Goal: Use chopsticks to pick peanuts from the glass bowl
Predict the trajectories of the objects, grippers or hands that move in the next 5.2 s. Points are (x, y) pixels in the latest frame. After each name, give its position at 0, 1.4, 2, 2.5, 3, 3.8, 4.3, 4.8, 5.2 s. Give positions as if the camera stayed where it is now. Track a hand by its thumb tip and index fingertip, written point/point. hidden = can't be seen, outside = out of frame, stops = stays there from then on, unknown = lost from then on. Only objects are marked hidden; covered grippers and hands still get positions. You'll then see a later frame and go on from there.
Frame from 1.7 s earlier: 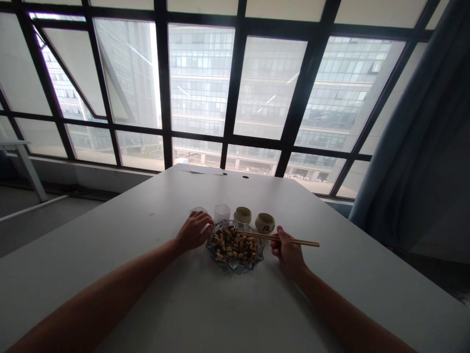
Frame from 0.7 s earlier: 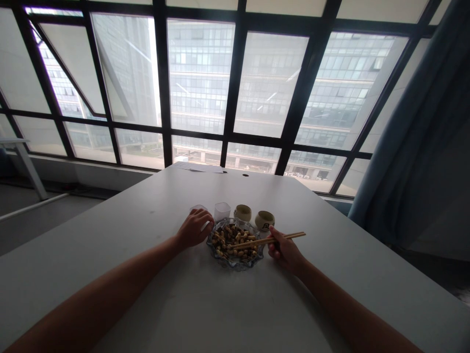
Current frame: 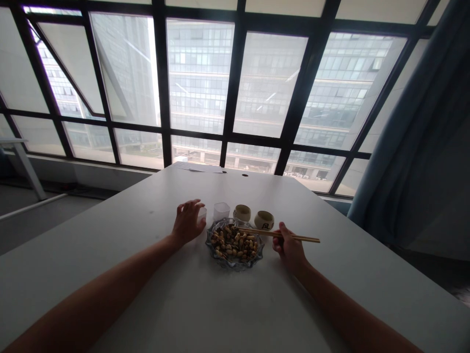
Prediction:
wooden chopsticks: (279, 235) (278, 234) (283, 231) (256, 218) (269, 220) (263, 224) (272, 218) (274, 218) (273, 227)
small translucent plastic cup: (221, 212) (222, 210) (225, 201) (227, 204) (225, 206) (219, 211) stops
left hand: (203, 218)/(205, 208) (222, 215)/(223, 198) (218, 208)/(231, 194) (220, 210)/(235, 195) (222, 213)/(229, 196) (204, 211)/(200, 202) (201, 218)/(197, 205) stops
right hand: (279, 221)/(276, 233) (279, 221)/(275, 232) (283, 217)/(277, 229) (245, 213)/(246, 220) (263, 208)/(262, 224) (251, 215)/(255, 232) (255, 213)/(263, 229) (256, 213)/(264, 228) (252, 225)/(265, 238)

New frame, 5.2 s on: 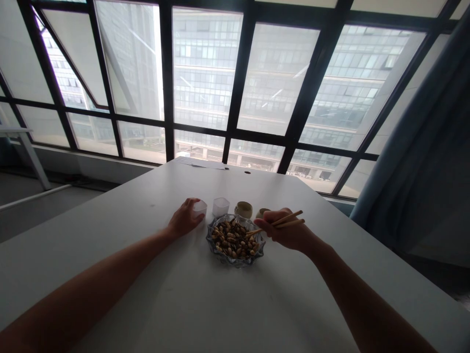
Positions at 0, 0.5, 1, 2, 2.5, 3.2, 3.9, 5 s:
wooden chopsticks: (275, 225) (285, 213) (288, 209) (292, 205) (297, 203) (250, 208) (273, 215) (271, 224)
right hand: (254, 222)/(267, 235) (269, 201)/(273, 219) (285, 192)/(283, 210) (293, 188)/(294, 204) (297, 184)/(291, 202) (239, 199)/(240, 212) (260, 204)/(263, 221) (251, 223)/(261, 235)

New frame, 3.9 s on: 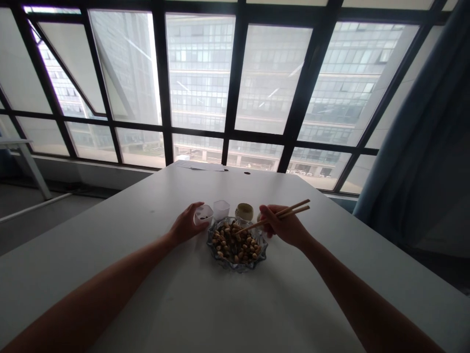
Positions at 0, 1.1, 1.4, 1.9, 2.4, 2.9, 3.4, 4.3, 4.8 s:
wooden chopsticks: (273, 218) (271, 227) (268, 230) (281, 213) (281, 212) (290, 209) (294, 211) (295, 209) (304, 207)
light tan nut: hidden hidden hidden hidden (239, 216) (241, 215) (248, 218) (251, 214) (259, 210)
left hand: (206, 223)/(204, 205) (207, 223)/(204, 206) (206, 223)/(204, 206) (206, 223)/(204, 206) (203, 221)/(205, 205) (202, 219)/(200, 202) (212, 205)/(207, 190) (224, 211)/(227, 195) (251, 218)/(246, 203)
right hand: (259, 207)/(263, 224) (251, 227)/(262, 239) (248, 231)/(263, 241) (270, 200)/(270, 216) (281, 199)/(281, 209) (283, 192)/(280, 210) (279, 200)/(279, 217) (291, 195)/(291, 208) (301, 193)/(300, 206)

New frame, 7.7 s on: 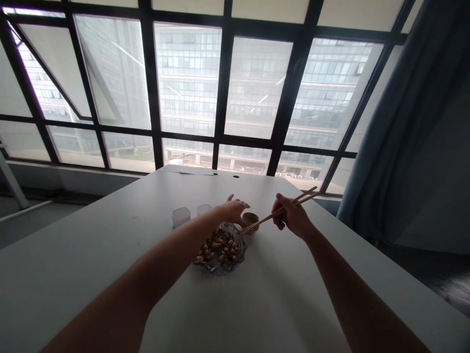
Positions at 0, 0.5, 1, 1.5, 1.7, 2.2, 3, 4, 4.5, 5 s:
wooden chopsticks: (279, 211) (248, 223) (250, 223) (240, 236) (239, 228) (253, 226) (246, 231) (264, 213) (263, 216) (266, 211)
left hand: (248, 228)/(252, 209) (204, 214)/(199, 217) (189, 220)/(185, 210) (187, 219)/(183, 208) (187, 219)/(183, 208) (187, 220)/(183, 209) (187, 220)/(183, 208) (186, 220)/(183, 208) (187, 220)/(183, 208) (186, 219)/(183, 204)
right hand: (276, 193)/(274, 213) (235, 217)/(243, 229) (235, 218)/(243, 230) (226, 232)/(238, 239) (222, 228)/(233, 234) (240, 215)/(250, 232) (228, 233)/(240, 243) (260, 196)/(262, 210) (244, 208)/(253, 223) (250, 199)/(255, 215)

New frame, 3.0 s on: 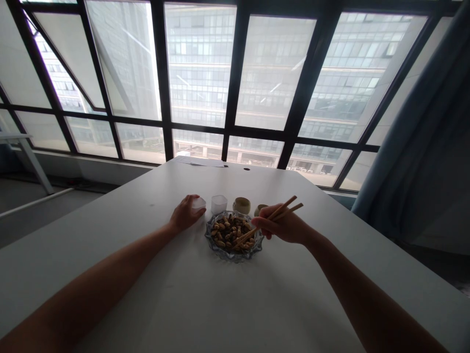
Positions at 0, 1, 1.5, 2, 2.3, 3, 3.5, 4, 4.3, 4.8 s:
wooden chopsticks: (269, 222) (284, 205) (289, 207) (292, 202) (300, 194) (232, 205) (262, 213) (261, 211) (272, 210) (278, 205)
right hand: (251, 222)/(261, 232) (280, 188)/(281, 202) (269, 198)/(276, 214) (276, 189)/(278, 206) (293, 174)/(290, 191) (215, 201)/(220, 212) (249, 196)/(254, 217) (250, 200)/(255, 217) (254, 202)/(262, 221) (265, 192)/(267, 211)

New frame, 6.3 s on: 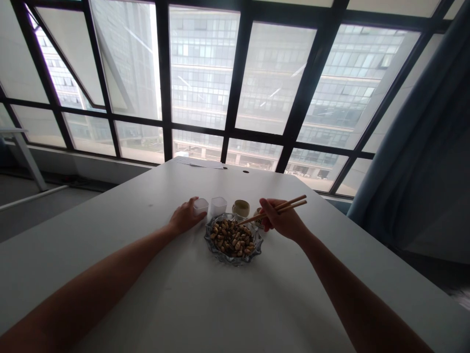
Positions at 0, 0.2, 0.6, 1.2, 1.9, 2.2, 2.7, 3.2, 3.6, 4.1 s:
wooden chopsticks: (272, 213) (275, 208) (282, 205) (280, 207) (271, 216) (268, 218) (284, 203) (274, 203) (235, 206) (268, 223)
right hand: (257, 201)/(260, 216) (269, 190)/(268, 208) (281, 193)/(279, 202) (272, 191)/(270, 209) (254, 211)/(259, 224) (251, 212)/(258, 226) (280, 189)/(281, 200) (267, 188)/(263, 202) (229, 194)/(229, 207) (261, 212)/(261, 225)

